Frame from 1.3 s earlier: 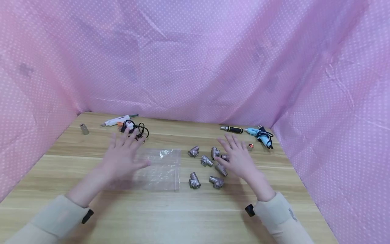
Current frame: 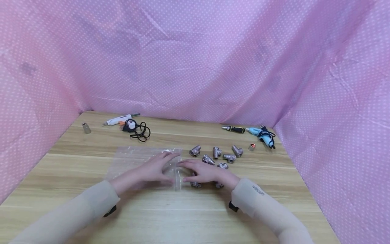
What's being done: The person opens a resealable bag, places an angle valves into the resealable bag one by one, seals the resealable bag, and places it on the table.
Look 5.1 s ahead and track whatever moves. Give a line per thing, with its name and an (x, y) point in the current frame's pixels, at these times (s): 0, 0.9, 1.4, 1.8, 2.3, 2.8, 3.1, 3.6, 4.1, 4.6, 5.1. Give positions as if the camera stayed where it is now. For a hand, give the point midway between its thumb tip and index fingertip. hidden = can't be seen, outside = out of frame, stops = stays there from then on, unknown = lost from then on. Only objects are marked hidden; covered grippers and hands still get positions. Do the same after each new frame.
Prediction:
metal angle valve: (196, 182) (196, 182) (196, 182) (196, 182) (196, 182) (196, 182) (196, 182) (196, 182) (195, 180) (188, 164) (176, 163)
left hand: (175, 168) (166, 171) (159, 161) (159, 162) (161, 156) (163, 157) (159, 157) (164, 155) (166, 156) (168, 157) (171, 157)
right hand: (178, 174) (176, 173) (179, 173) (178, 174) (178, 173) (180, 173) (181, 175) (188, 174) (192, 182) (185, 164) (173, 162)

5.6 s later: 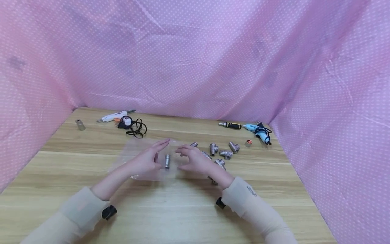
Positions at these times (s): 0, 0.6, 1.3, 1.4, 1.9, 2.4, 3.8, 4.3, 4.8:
metal angle valve: (213, 180) (213, 180) (213, 180) (213, 180) (213, 178) (207, 167) (175, 157) (166, 163) (164, 163)
right hand: (174, 161) (188, 159) (213, 179) (213, 180) (211, 180) (204, 169) (171, 157) (184, 154) (209, 160)

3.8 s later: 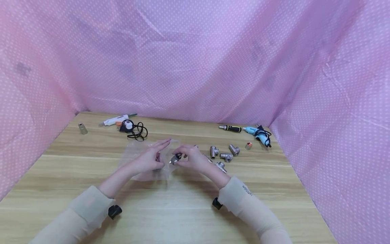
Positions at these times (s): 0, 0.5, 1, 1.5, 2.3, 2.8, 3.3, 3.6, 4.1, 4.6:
metal angle valve: (176, 159) (167, 164) (166, 164) (166, 164) (165, 163) (165, 163) (164, 164) hidden hidden hidden
metal angle valve: (221, 167) (221, 167) (221, 167) (220, 168) (209, 161) (191, 152) (172, 156) (166, 161) stops
right hand: (172, 160) (184, 156) (209, 162) (218, 172) (209, 164) (189, 155) (169, 158) (171, 155) (187, 155) (202, 161)

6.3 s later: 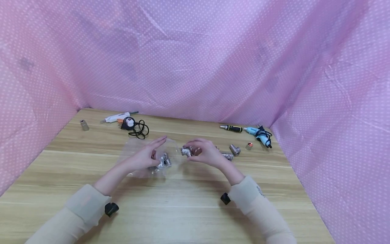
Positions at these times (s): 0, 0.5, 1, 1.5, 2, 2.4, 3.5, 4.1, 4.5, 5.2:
metal angle valve: (186, 152) (169, 157) (165, 160) (166, 161) (165, 160) (165, 159) (166, 160) (166, 160) hidden hidden
metal angle valve: (196, 150) (196, 150) (196, 150) (196, 150) (196, 150) (194, 150) (196, 147) (186, 151) (173, 150) (168, 153)
right hand: (184, 154) (166, 159) (165, 160) (185, 154) (194, 150) (193, 150) (194, 148) (183, 152) (170, 152) (169, 151)

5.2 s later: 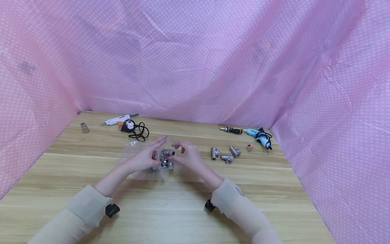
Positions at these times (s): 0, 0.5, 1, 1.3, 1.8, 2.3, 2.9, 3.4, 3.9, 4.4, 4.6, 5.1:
metal angle valve: (215, 153) (215, 153) (215, 153) (215, 153) (215, 154) (213, 151) (199, 150) (178, 156) (166, 164) stops
right hand: (168, 153) (191, 149) (210, 151) (213, 153) (212, 154) (210, 152) (195, 152) (173, 157) (160, 166) (169, 163) (179, 159) (210, 154)

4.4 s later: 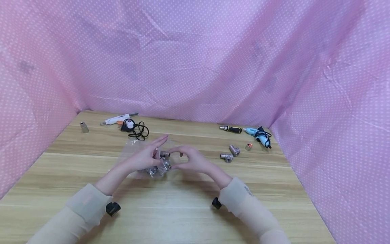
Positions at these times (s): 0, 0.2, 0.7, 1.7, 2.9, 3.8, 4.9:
metal angle valve: (226, 157) (226, 157) (226, 157) (226, 156) (210, 141) (170, 146) hidden
right hand: (169, 161) (179, 157) (210, 152) (226, 159) (210, 144) (167, 150) (185, 146)

